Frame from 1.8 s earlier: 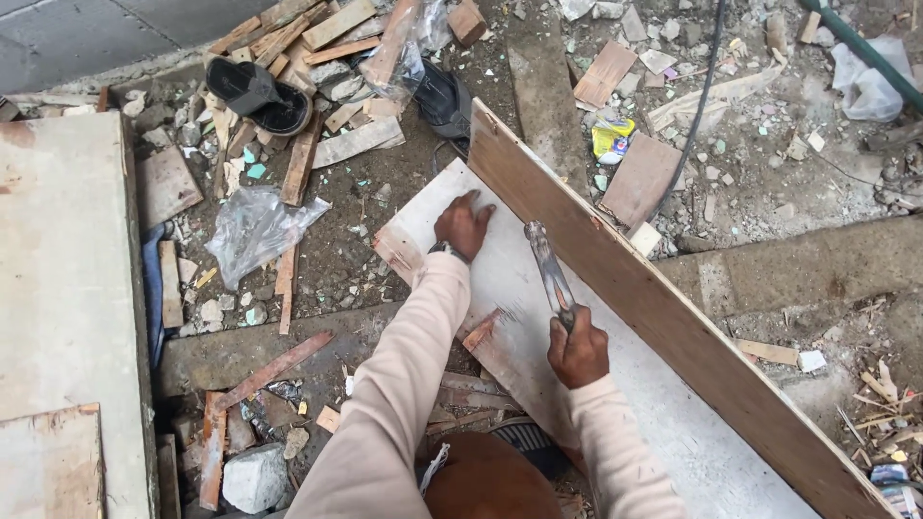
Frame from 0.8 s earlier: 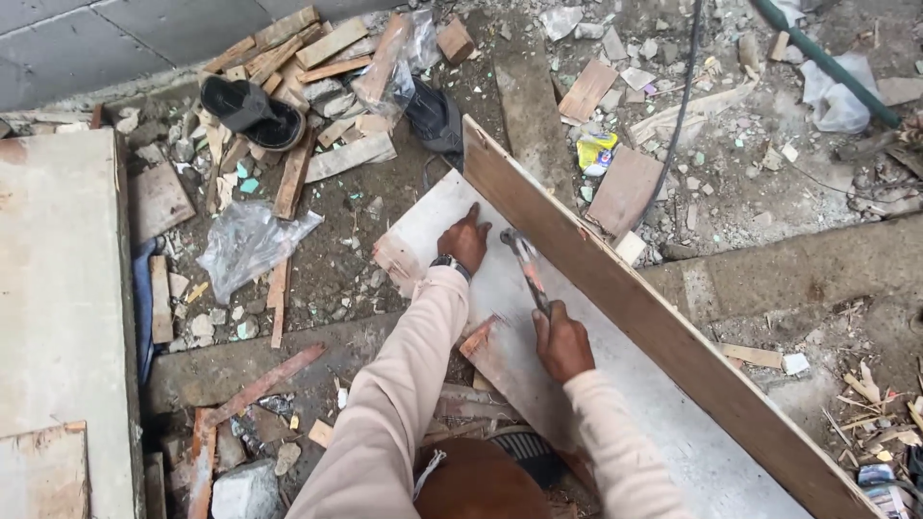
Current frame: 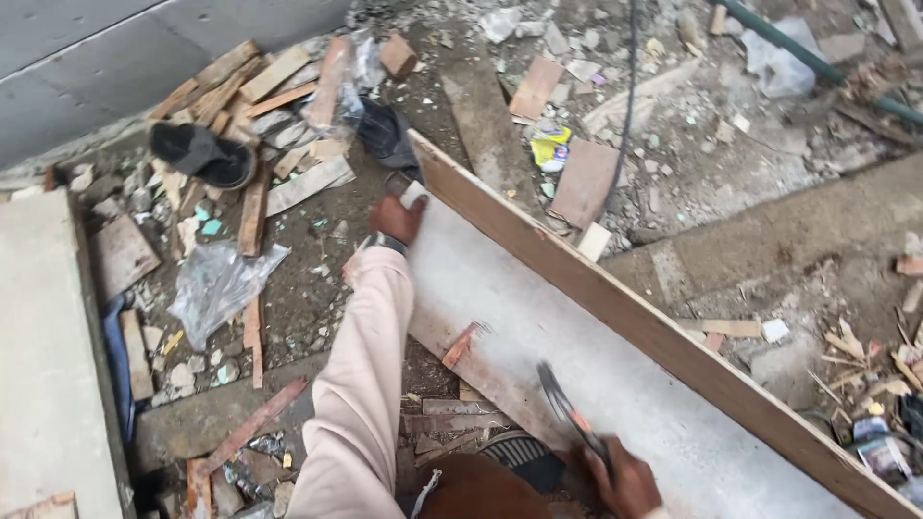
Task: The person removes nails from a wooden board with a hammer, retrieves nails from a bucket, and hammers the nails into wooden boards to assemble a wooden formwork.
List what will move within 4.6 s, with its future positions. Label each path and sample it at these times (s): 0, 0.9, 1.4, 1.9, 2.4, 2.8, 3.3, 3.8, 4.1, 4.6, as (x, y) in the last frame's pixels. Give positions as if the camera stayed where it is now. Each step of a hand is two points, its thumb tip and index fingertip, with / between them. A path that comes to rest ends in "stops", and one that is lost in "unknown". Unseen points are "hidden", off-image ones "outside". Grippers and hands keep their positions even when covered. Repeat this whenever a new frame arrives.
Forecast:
claw hammer with orange and black handle: (577, 420) (627, 484) (590, 402) (566, 367) (533, 317) (498, 260) (463, 226) (466, 226) (447, 261) (463, 243)
L-shaped wooden formwork boards: (649, 368) (697, 394) (695, 365) (695, 365) (695, 365) (695, 365) (695, 365) (695, 365) (634, 319) (622, 321)
small metal nail: hidden hidden (469, 286) (464, 276) (428, 209) (435, 207) (432, 208) (436, 208) hidden hidden
left hand: (426, 203)/(401, 198) (424, 208)/(403, 206) (470, 276)/(478, 270) (466, 265)/(469, 257) (438, 205)/(432, 204) (443, 204)/(437, 201) (437, 203)/(437, 199) (442, 210)/(438, 204) (382, 213)/(376, 217) (388, 215)/(374, 232)
right hand: (590, 451)/(595, 439) (627, 503)/(639, 500) (593, 438)/(598, 441) (572, 407)/(578, 415) (545, 356)/(549, 354) (512, 301)/(516, 277) (477, 267)/(487, 249) (479, 263)/(489, 254) (466, 284)/(473, 262) (472, 270)/(481, 257)

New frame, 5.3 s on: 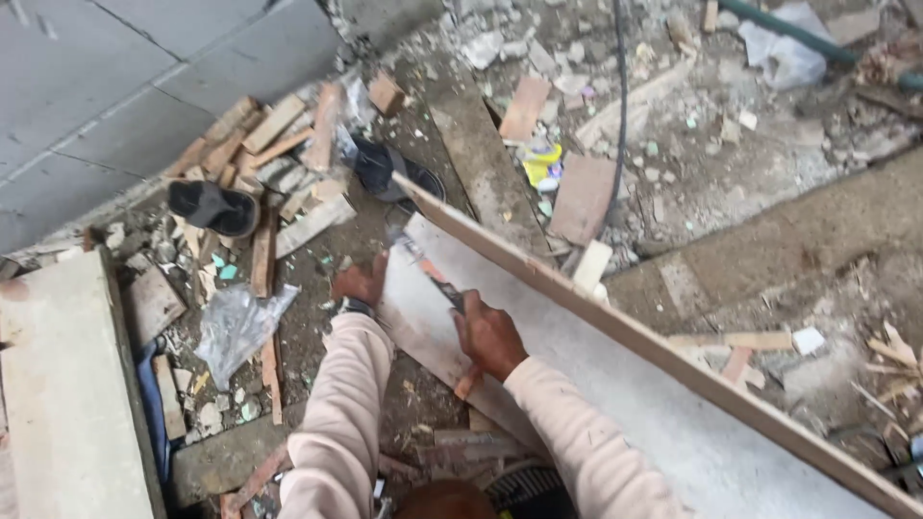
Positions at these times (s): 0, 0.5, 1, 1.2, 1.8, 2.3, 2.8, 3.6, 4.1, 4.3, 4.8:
claw hammer with orange and black handle: (433, 272) (434, 314) (462, 267) (413, 315) (428, 284) (468, 283) outside outside outside outside outside
L-shaped wooden formwork boards: (656, 401) (659, 412) (656, 420) (650, 413) (655, 410) (659, 467) (694, 435) stops
left hand: (383, 256)/(371, 266) (385, 263)/(374, 270) (382, 259)/(368, 268) (382, 260)/(370, 272) (384, 262)/(371, 266) (402, 274)/(378, 278) (552, 420)/(553, 424) outside outside outside outside
right hand: (458, 316)/(469, 305) (464, 320)/(471, 312) (466, 306)/(477, 306) (451, 317)/(462, 313) (463, 316)/(472, 310) (491, 328)/(497, 322) outside outside outside outside outside

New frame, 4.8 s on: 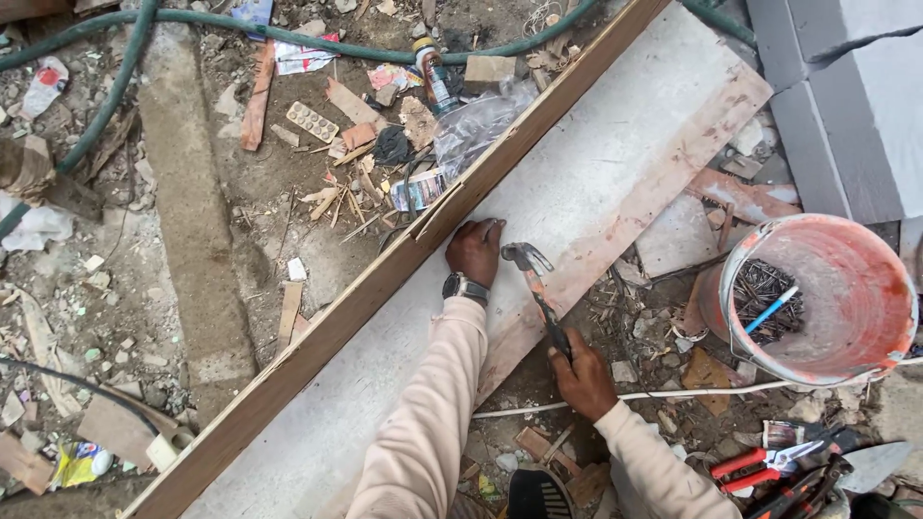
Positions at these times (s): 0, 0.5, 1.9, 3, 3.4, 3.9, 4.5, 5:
claw hammer with orange and black handle: (538, 293) (532, 251) (544, 257) (527, 240) (506, 260) (518, 262) (508, 244) (614, 197)
L-shaped wooden formwork boards: (421, 296) (421, 296) (421, 296) (394, 287) (396, 297) (387, 311) (395, 295) (409, 266)
left hand: (500, 223)/(496, 222) (491, 210)/(487, 207) (419, 282)/(373, 276) (405, 253)/(372, 265) (406, 255)/(370, 268) (408, 256)/(373, 268) (411, 265)/(370, 264) (380, 264)/(344, 269)
right hand: (554, 349)/(555, 336) (540, 305)/(548, 285) (541, 302)/(548, 291) (535, 289)/(549, 283) (526, 308)/(540, 299) (528, 302)/(542, 295) (522, 292)/(538, 288) (573, 244)/(590, 245)

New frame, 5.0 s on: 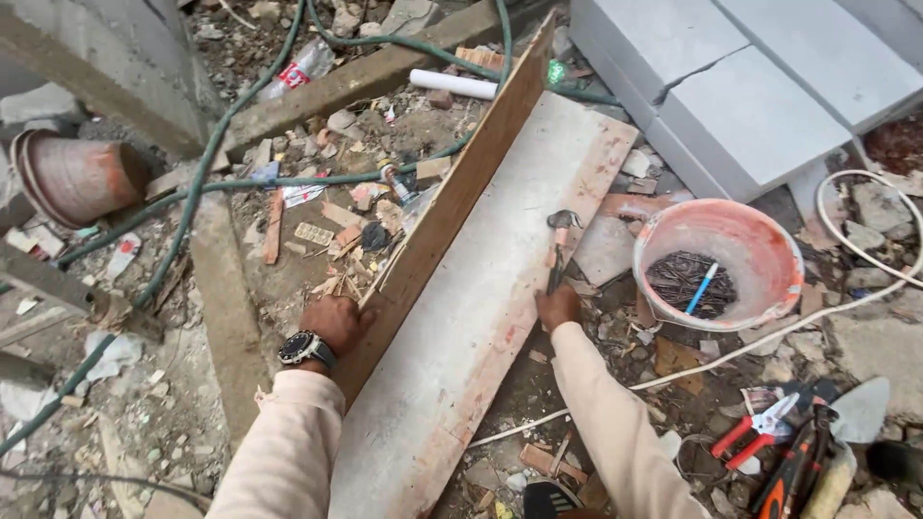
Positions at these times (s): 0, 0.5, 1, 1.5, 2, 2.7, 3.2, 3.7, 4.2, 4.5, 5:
claw hammer with orange and black handle: (558, 252) (491, 335) (467, 456) (514, 418) (528, 407) (527, 392) (471, 351) (455, 351) stops
L-shaped wooden formwork boards: (411, 339) (311, 457) outside outside stops
small metal nail: hidden hidden hidden hidden (442, 374) (449, 361) (429, 343) stops
left hand: (375, 315)/(351, 325) (237, 490)/(204, 507) outside (438, 444)/(446, 438) (441, 369)/(442, 371) (447, 364)/(450, 358) (433, 346)/(429, 341) stops
right hand: (537, 294)/(552, 294) (481, 400)/(487, 384) (475, 517)/(474, 502) (532, 465)/(538, 462) (541, 447)/(542, 438) (549, 434)/(550, 430) (496, 392)/(494, 376) (480, 388)/(485, 377) stops

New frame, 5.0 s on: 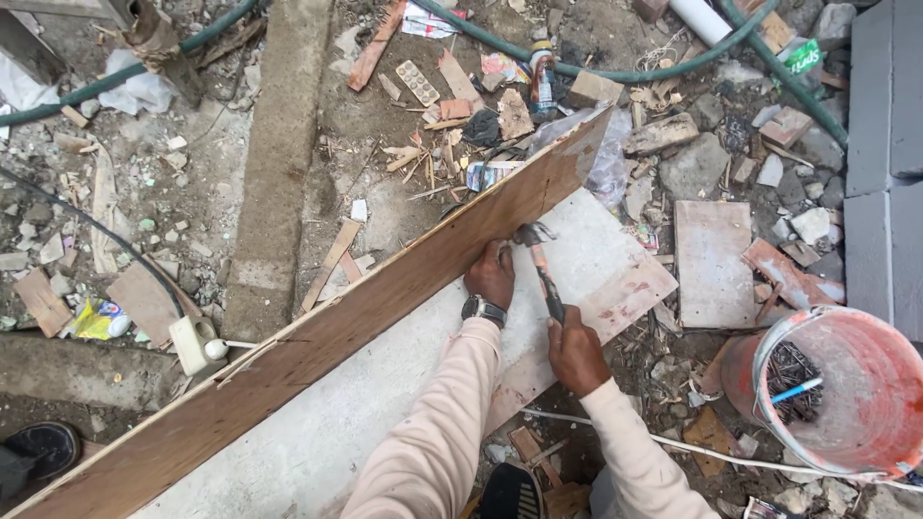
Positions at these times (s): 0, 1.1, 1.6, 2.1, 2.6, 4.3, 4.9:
claw hammer with orange and black handle: (542, 268) (533, 271) (546, 257) (608, 324) (604, 405) (605, 427) (605, 427)
L-shaped wooden formwork boards: (288, 411) (270, 421) (262, 421) (235, 439) (283, 434) hidden (276, 382)
left hand: (506, 246)/(502, 241) (419, 257)/(394, 257) (414, 256)/(390, 257) (326, 317)/(305, 274) (224, 413)/(208, 408) unknown
right hand: (551, 319)/(561, 315) (543, 321)/(555, 319) (543, 318)/(557, 316) (595, 393)/(606, 387) (578, 461)/(589, 448) (838, 363)/(831, 357) (790, 405)/(784, 411)

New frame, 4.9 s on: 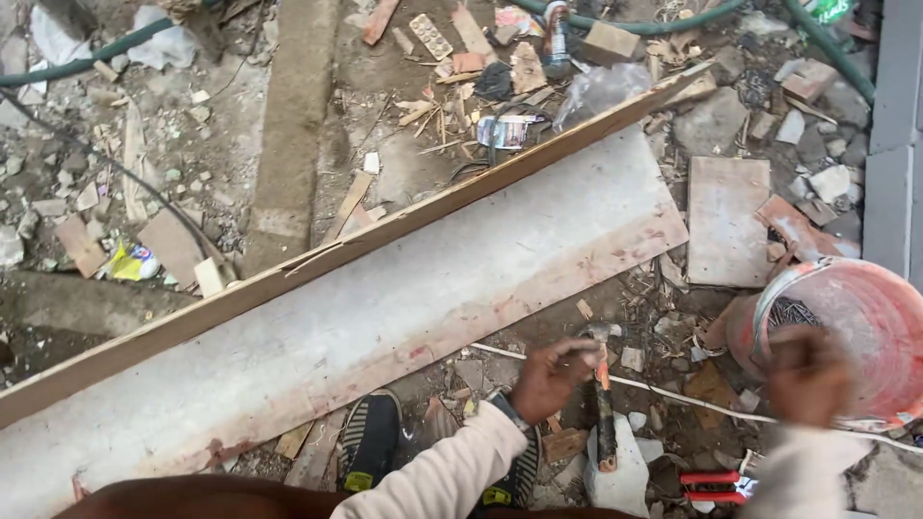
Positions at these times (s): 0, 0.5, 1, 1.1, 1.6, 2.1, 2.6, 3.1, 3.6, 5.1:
claw hammer with orange and black handle: (603, 386) (603, 386) (609, 380) (612, 378) (617, 346) (532, 253) (518, 246) (502, 236) (517, 225) (553, 256)
L-shaped wooden formwork boards: (296, 324) (296, 324) (296, 324) (296, 324) (296, 324) (296, 324) (296, 324) (308, 307) (314, 302) (299, 336)
small metal nail: hidden (547, 355) (486, 253) (484, 223) (491, 202) (490, 198) (488, 200) hidden hidden hidden
left hand: (591, 358)/(598, 344) (538, 346)/(544, 338) (497, 256)/(496, 250) (490, 228)/(490, 221) (491, 205)/(492, 199) (491, 203)/(491, 196) (489, 205)/(491, 195) (449, 197)/(415, 200) (450, 189)/(419, 196) (355, 210)/(362, 212)
right hand: (780, 341)/(774, 347) (553, 355)/(556, 354) (597, 415)/(627, 398) (602, 427)/(633, 406) (619, 396)/(625, 380) (527, 290)/(537, 283) (521, 281)/(532, 279) (512, 275)/(524, 270) (521, 272)/(533, 269) (556, 313)/(562, 299)

